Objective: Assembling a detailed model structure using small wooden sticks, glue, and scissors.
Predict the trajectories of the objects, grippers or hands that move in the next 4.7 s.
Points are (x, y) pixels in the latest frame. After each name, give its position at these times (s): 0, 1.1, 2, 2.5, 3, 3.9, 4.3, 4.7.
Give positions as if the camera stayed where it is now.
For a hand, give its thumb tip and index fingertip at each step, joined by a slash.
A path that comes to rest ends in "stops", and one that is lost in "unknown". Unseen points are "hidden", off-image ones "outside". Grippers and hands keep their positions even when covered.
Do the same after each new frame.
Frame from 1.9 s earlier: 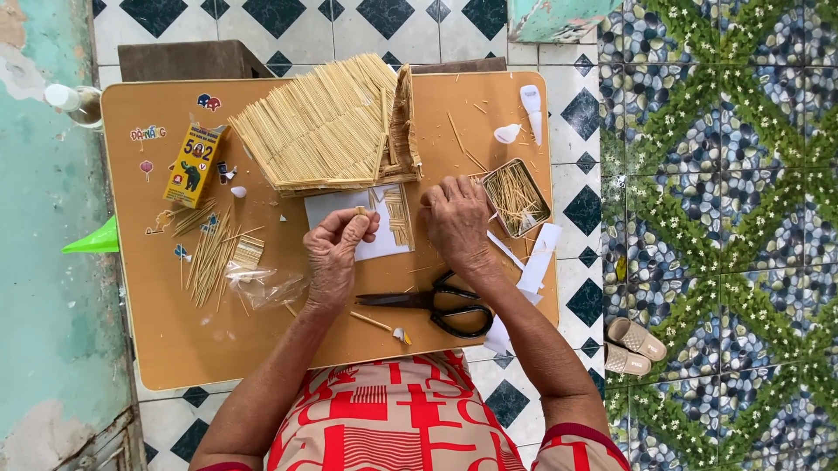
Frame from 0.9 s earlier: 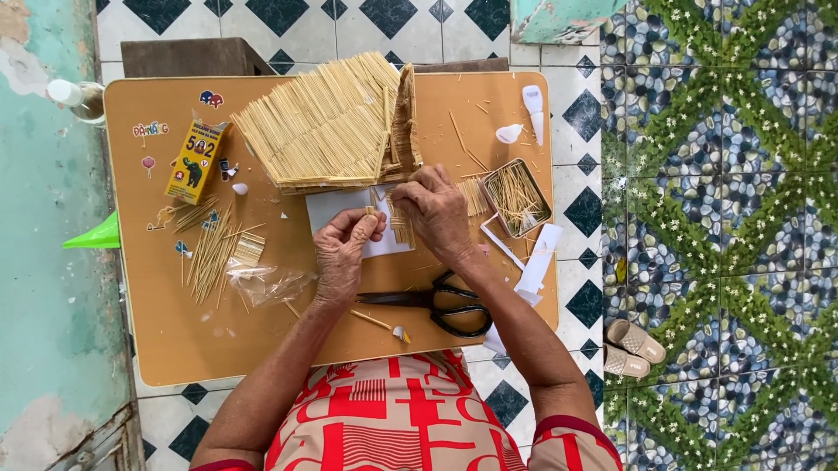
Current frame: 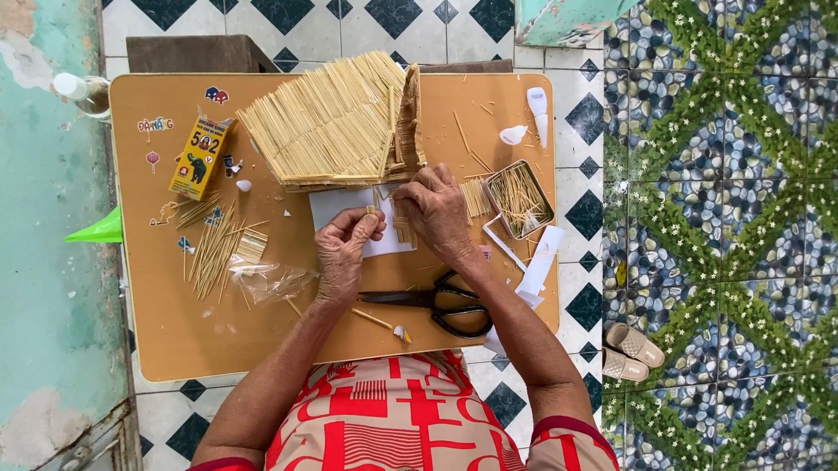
small panel of short wooden sticks: (371, 209) (370, 208) (398, 212) (403, 208) (409, 206) (417, 205) stops
left hand: (377, 213)/(380, 214) (377, 210)/(380, 211) (396, 214)/(397, 215) (404, 214)/(406, 216) (408, 212)/(411, 215) (417, 212)/(422, 212) stops
right hand: (394, 195)/(396, 200) (394, 199)/(397, 202) (411, 213)/(414, 214) (412, 207)/(416, 206) (418, 206)/(417, 206) (422, 210)/(428, 208) stops

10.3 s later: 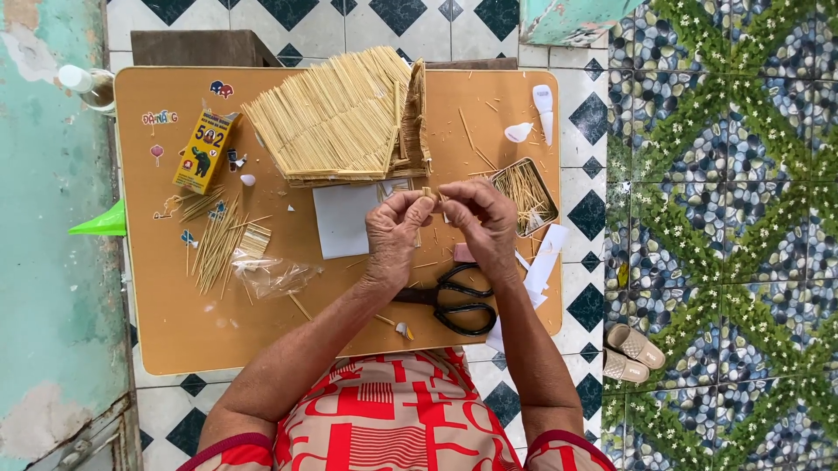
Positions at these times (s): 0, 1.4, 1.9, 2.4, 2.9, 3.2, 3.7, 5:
small panel of short wooden sticks: (428, 192) (428, 196) (426, 201) (428, 206) (433, 206) (432, 208) (433, 202) (417, 179)
left hand: (432, 195)/(432, 194) (434, 200)/(438, 203) (420, 208)/(431, 204) (425, 215)/(430, 206) (431, 211)/(436, 202) (436, 214)/(438, 209) (440, 211)/(442, 213) (430, 190)/(425, 176)
right hand: (446, 203)/(443, 189) (428, 189)/(428, 196) (421, 192)/(426, 196) (416, 195)/(420, 196) (424, 196)/(431, 199) (426, 200)/(431, 203) (446, 186)/(440, 205) (443, 206)/(439, 199)

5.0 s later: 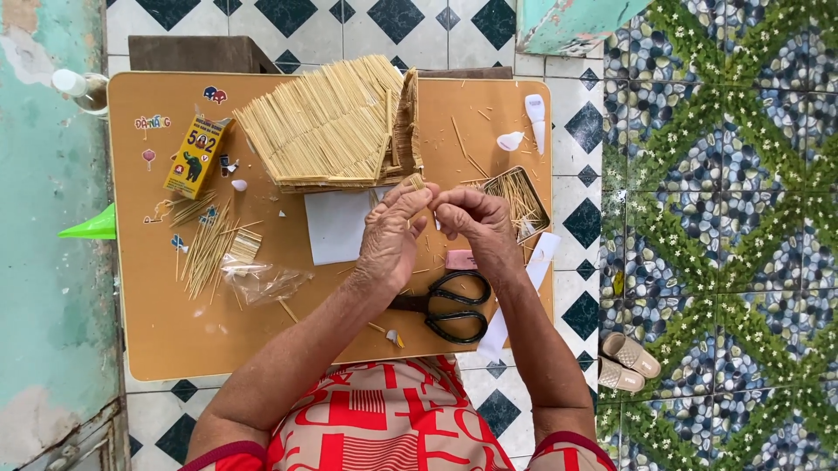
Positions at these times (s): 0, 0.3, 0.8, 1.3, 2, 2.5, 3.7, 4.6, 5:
small panel of short wooden sticks: (415, 182) (420, 184) (438, 190) (445, 203) (436, 199) (432, 191) (415, 167) (431, 177) (437, 170)
black scissors: (429, 304) (429, 304) (429, 304) (429, 304) (429, 304) (426, 300) (448, 314) (532, 253) (534, 208)
left hand: (428, 193)/(424, 179) (432, 195)/(428, 182) (449, 204)/(451, 195) (456, 211)/(457, 206) (448, 208)/(452, 206) (437, 201)/(442, 201) (419, 178)/(425, 182) (434, 190)/(436, 191) (438, 186)/(441, 184)
right hand: (441, 209)/(437, 202) (438, 211)/(445, 201) (445, 206)/(451, 201) (460, 204)/(450, 192) (440, 195)/(441, 196) (460, 302)/(454, 283) (461, 339)/(461, 315) (519, 294)/(540, 212) (543, 275)/(514, 189)

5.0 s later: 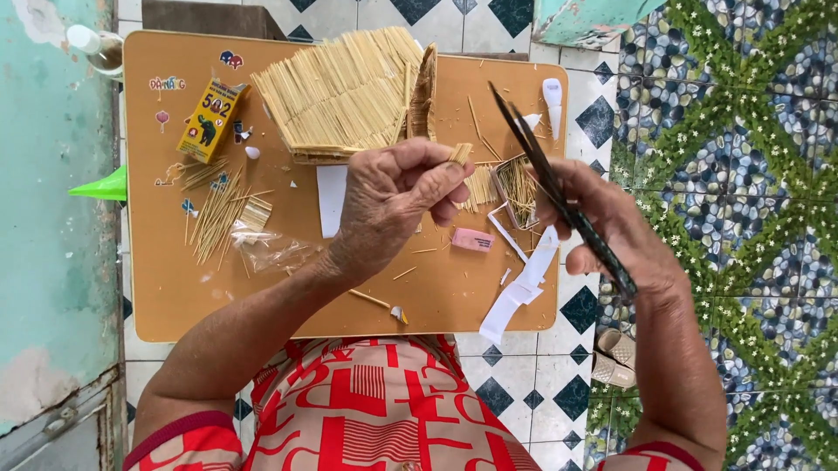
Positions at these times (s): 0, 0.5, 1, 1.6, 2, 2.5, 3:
small panel of short wooden sticks: (461, 154) (470, 165) (479, 169) (490, 180) (491, 179) (493, 180) (497, 182)
black scissors: (560, 199) (546, 201) (543, 202) (546, 207) stops
left hand: (461, 171)/(463, 170) (469, 186)/(477, 179) (471, 195)/(479, 183) (485, 202)/(494, 202) (484, 204)/(493, 199) (486, 204)/(492, 201) (491, 204)/(497, 201)
right hand: (560, 270)/(533, 181) (546, 280)/(516, 182) (543, 282)/(511, 184) (548, 283)/(513, 190) (545, 286)/(514, 190) (535, 258)/(518, 185) (547, 249)/(520, 188)

